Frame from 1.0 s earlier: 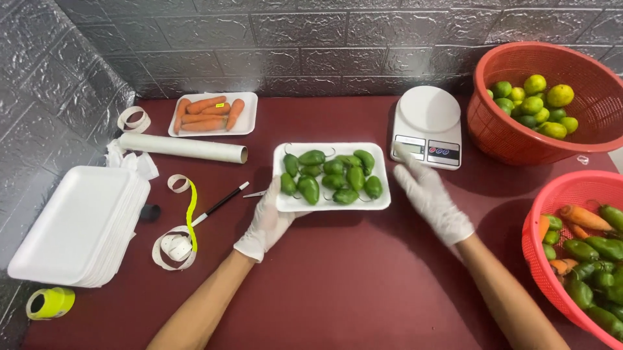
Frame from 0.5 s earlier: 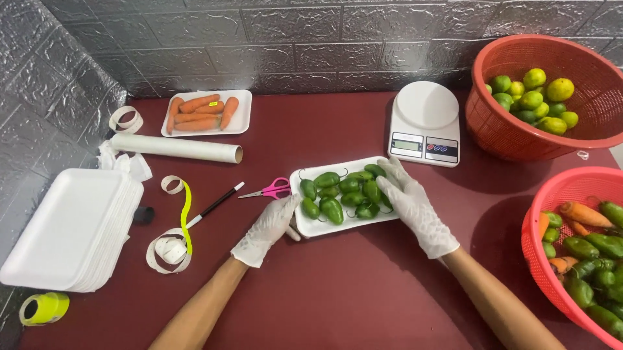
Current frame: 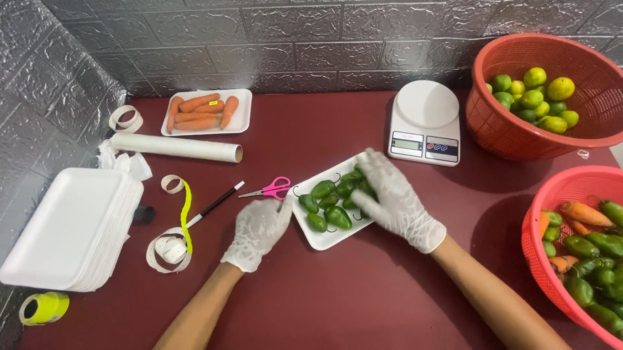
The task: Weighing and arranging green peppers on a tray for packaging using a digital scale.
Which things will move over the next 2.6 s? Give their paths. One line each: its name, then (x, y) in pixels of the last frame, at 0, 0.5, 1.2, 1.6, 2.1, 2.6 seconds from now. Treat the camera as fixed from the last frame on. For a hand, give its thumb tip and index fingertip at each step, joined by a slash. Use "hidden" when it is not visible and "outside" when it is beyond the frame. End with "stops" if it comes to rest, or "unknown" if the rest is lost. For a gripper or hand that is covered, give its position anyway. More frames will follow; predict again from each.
white foam tray of green peppers: (341, 199) (348, 198) (347, 201) (351, 212) (356, 217) (377, 216)
left hand: (296, 197)/(283, 224) (319, 212)/(310, 175) (325, 213)/(309, 175) (323, 213)/(312, 189) (318, 206)/(319, 186) (244, 165)/(228, 160)
right hand: (352, 195)/(358, 158) (331, 219)/(335, 168) (369, 185)/(378, 148) (395, 195)/(399, 170) (392, 211)/(394, 179) (407, 214)/(405, 179)

